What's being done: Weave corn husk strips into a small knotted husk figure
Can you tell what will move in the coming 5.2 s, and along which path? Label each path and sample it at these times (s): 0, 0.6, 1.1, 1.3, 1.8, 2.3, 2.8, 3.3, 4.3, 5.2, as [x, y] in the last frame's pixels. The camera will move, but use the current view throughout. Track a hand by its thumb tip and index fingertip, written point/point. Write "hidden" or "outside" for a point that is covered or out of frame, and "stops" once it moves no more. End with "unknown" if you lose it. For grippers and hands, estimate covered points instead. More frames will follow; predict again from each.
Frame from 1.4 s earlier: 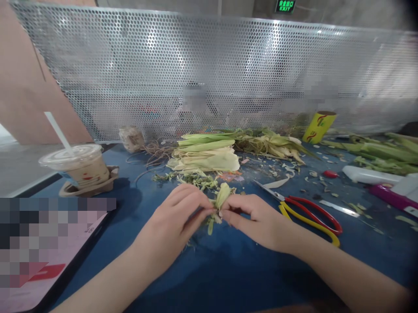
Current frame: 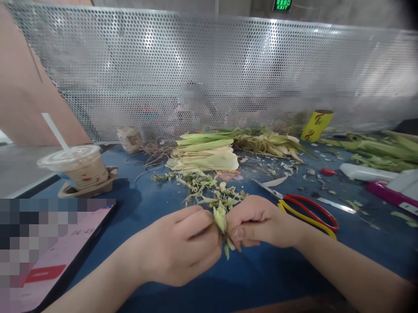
knotted corn husk figure: [223, 228] [214, 210] [208, 205] [208, 205] [209, 206] [215, 213] [209, 212] [197, 209] [216, 206] [217, 213]
red and yellow handled scissors: [295, 207] [295, 207] [295, 207] [295, 207] [295, 207] [295, 207] [295, 207] [295, 207] [295, 207] [286, 202]
left hand: [216, 244]/[211, 248] [203, 213]/[205, 217] [199, 202]/[205, 207] [199, 199]/[203, 206] [201, 202]/[204, 205] [206, 212]/[211, 214] [199, 204]/[198, 195] [196, 201]/[205, 195] [193, 194]/[207, 185] [203, 214]/[213, 214]
right hand: [229, 237]/[240, 253] [221, 206]/[226, 220] [219, 200]/[220, 211] [221, 200]/[219, 210] [239, 196]/[227, 182] [219, 199]/[215, 209] [209, 196]/[207, 207] [296, 212]/[287, 205] [215, 213]/[219, 214] [281, 201]/[274, 189]

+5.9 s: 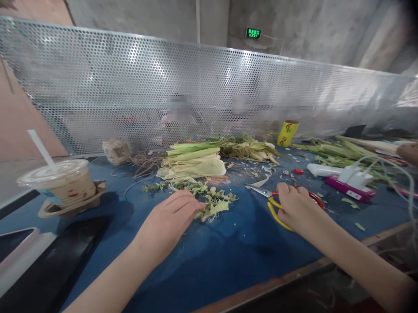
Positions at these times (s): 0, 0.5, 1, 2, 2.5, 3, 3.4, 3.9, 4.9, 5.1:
knotted corn husk figure: [212, 210] [215, 215] [215, 222] [219, 233] [219, 235] [218, 236] [204, 242] stops
red and yellow handled scissors: [274, 199] [292, 210] [282, 217] [268, 225] [266, 226] [264, 228] [265, 230] [252, 203] [225, 200] [225, 199]
left hand: [197, 211]/[205, 209] [201, 217]/[209, 217] [203, 220]/[212, 220] [209, 226]/[214, 227] [210, 228]/[214, 229] [210, 227]/[214, 228] [207, 222]/[213, 224] [210, 215]/[216, 216] [212, 219]/[211, 228] [213, 219]/[214, 228]
right hand: [288, 205]/[281, 200] [294, 216]/[290, 195] [294, 232]/[284, 209] [281, 243]/[273, 220] [276, 243]/[271, 220] [275, 244]/[273, 222] [274, 245]/[275, 224] [231, 219]/[246, 192] [216, 214]/[227, 189] [214, 214]/[225, 190]

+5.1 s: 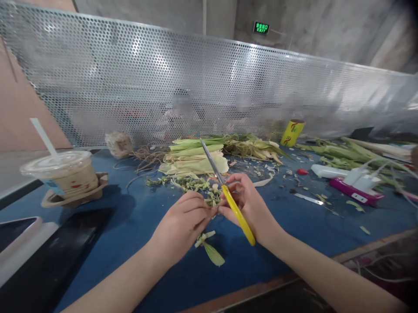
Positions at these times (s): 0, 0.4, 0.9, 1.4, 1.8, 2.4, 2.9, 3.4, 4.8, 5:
knotted corn husk figure: [204, 239] [204, 239] [208, 230] [209, 194] [211, 198] [211, 197] [213, 199] [212, 204] [213, 213] [214, 210]
red and yellow handled scissors: [229, 196] [280, 152] [256, 161] [226, 179] [227, 181] [232, 179] [229, 184] [224, 189] stops
left hand: [215, 216]/[217, 224] [187, 222]/[221, 197] [192, 223]/[219, 204] [206, 196]/[204, 189] [211, 205]/[209, 204] [208, 198]/[215, 207] [212, 201]/[211, 200] [219, 216]/[210, 194] [220, 223]/[214, 238] [220, 219]/[219, 216]
right hand: [217, 210]/[229, 187] [276, 161]/[284, 149] [245, 168]/[255, 154] [218, 202]/[221, 174] [215, 199]/[222, 174] [218, 193]/[226, 172] [217, 204]/[220, 179] [214, 212]/[216, 182] [218, 214]/[216, 183] [217, 214]/[216, 182]

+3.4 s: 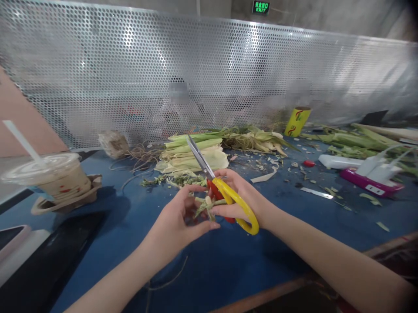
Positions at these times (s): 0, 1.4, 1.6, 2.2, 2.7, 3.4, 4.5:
knotted corn husk figure: [208, 206] [210, 216] [210, 213] [203, 204] [195, 200] [196, 199] [208, 217]
red and yellow handled scissors: [221, 189] [222, 191] [222, 191] [230, 185] [228, 204] [225, 200] [225, 200]
left hand: [216, 219]/[207, 195] [218, 226]/[212, 244] [218, 223]/[217, 218] [200, 196]/[200, 200] [191, 192]/[194, 194] [195, 191]/[195, 194] [208, 230]/[211, 215]
right hand: [211, 215]/[212, 182] [215, 218]/[212, 182] [213, 218]/[212, 181] [222, 194]/[227, 173] [228, 206]/[221, 192] [203, 202]/[205, 197] [212, 214]/[211, 209]

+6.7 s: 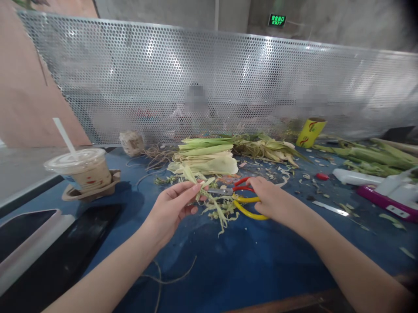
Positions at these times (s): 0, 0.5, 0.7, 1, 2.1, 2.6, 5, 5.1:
knotted corn husk figure: [202, 187] [220, 246] [219, 255] [210, 205] [205, 194] [207, 195] hidden hidden
red and yellow handled scissors: [242, 198] [252, 179] [235, 191] [235, 176] [256, 209] [255, 209] [303, 154] [291, 156]
left hand: [204, 187]/[203, 187] [226, 243]/[230, 243] [225, 259]/[233, 258] [214, 207]/[218, 209] [205, 193]/[190, 180] [208, 195]/[191, 180] [254, 162]/[251, 155] [246, 173]/[243, 165]
right hand: [262, 203]/[248, 194] [243, 176]/[246, 192] [226, 183]/[230, 205] [221, 179]/[229, 185] [242, 223]/[249, 217] [241, 221]/[251, 222] [287, 143]/[283, 160] [276, 146]/[274, 162]

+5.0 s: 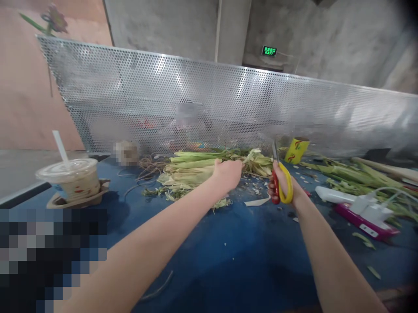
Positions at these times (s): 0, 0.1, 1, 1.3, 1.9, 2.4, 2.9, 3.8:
knotted corn husk figure: hidden hidden [211, 217] [210, 217] [207, 213] [208, 218] [208, 208] [208, 217]
red and yellow handled scissors: [280, 174] [268, 176] [229, 204] [226, 206] [235, 202] [234, 205] [236, 200] hidden
left hand: [239, 179]/[237, 171] [230, 189]/[228, 181] [211, 219]/[215, 211] [207, 216]/[210, 215] [204, 212]/[203, 209] [211, 225]/[211, 212] [208, 213]/[208, 206] [212, 227]/[211, 219]
right hand: [268, 163]/[265, 178] [257, 165]/[256, 179] [206, 225]/[218, 212] [209, 226]/[216, 213] [211, 216]/[220, 205] [211, 217]/[219, 210] [209, 215]/[219, 207] unknown

